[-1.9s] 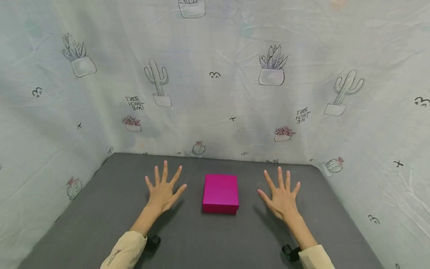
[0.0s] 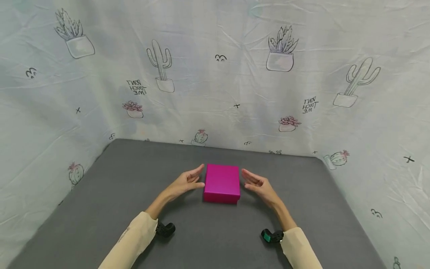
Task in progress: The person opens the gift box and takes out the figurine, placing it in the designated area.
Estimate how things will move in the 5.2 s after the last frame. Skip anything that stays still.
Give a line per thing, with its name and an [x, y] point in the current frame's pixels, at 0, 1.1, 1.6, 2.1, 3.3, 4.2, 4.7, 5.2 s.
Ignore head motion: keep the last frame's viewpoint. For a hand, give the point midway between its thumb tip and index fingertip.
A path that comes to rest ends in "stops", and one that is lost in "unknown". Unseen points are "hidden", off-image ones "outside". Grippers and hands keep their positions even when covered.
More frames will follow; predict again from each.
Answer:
magenta gift box lid: [222, 181] [223, 180] [223, 179] [223, 179] [219, 165] [197, 163] [184, 164] [181, 167]
right hand: [243, 180] [236, 187] [236, 185] [236, 184] [233, 168] [211, 166] [198, 168] [193, 163]

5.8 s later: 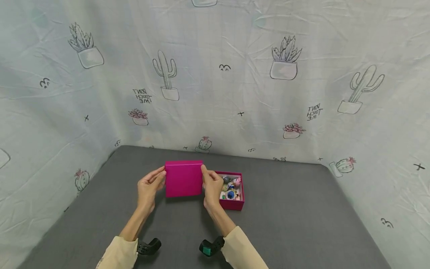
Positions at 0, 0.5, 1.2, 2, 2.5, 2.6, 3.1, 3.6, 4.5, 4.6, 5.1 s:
magenta gift box lid: [184, 179] [177, 179] [171, 177] [168, 181] [163, 182] stops
left hand: [161, 171] [155, 176] [151, 182] [144, 194] [140, 199] [138, 199] [135, 202] [136, 202] [146, 183] [152, 180] [184, 177]
right hand: [198, 172] [190, 175] [186, 177] [178, 186] [174, 190] [172, 190] [170, 193] [170, 194] [192, 179] [198, 180] [227, 183]

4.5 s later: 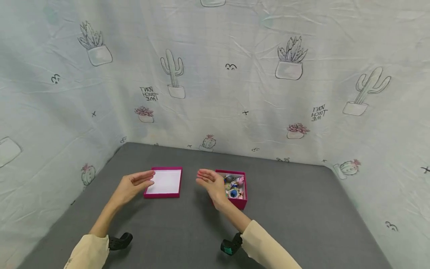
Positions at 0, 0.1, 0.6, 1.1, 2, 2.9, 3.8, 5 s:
blue, yellow and white figurine: [234, 193] [234, 193] [234, 193] [234, 193] [234, 193] [234, 193] [233, 187] [236, 179]
left hand: [150, 179] [156, 177] [188, 174] [210, 185] [213, 189] [211, 186] stops
right hand: [196, 177] [201, 178] [229, 182] [247, 181] [244, 186] [232, 186] [230, 190] [233, 180]

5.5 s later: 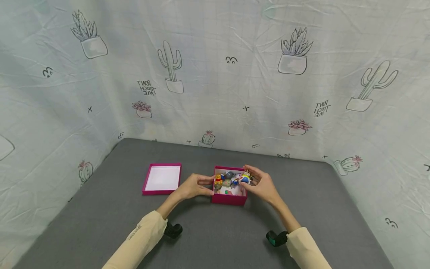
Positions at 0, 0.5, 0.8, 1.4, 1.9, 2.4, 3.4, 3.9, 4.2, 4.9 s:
blue, yellow and white figurine: [245, 179] [250, 179] [257, 179] [264, 179] [268, 180] [260, 187] [259, 190] stops
right hand: [240, 176] [245, 178] [251, 178] [260, 180] [264, 181] [257, 187] [256, 191] [256, 190] [256, 189] [266, 179]

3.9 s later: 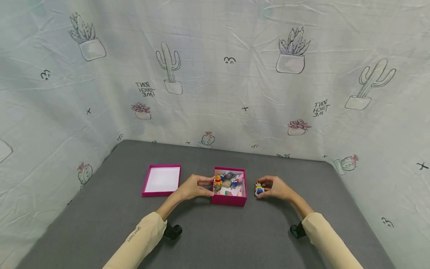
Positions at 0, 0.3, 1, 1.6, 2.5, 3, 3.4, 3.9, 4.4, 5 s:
right hand: [257, 190] [257, 189] [266, 179] [251, 172] [239, 175] [238, 176] [235, 181] [235, 185] [235, 186] [234, 189]

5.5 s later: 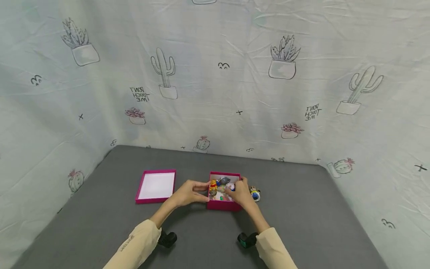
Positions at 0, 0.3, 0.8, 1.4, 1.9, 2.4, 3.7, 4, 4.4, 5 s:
pink and white figurine: [231, 187] [231, 187] [234, 182] [237, 175] [251, 176] [266, 178] [278, 191] [275, 194] stops
right hand: [227, 193] [228, 193] [228, 184] [231, 177] [246, 178] [261, 181] [273, 194] [270, 198] [268, 197] [271, 195]

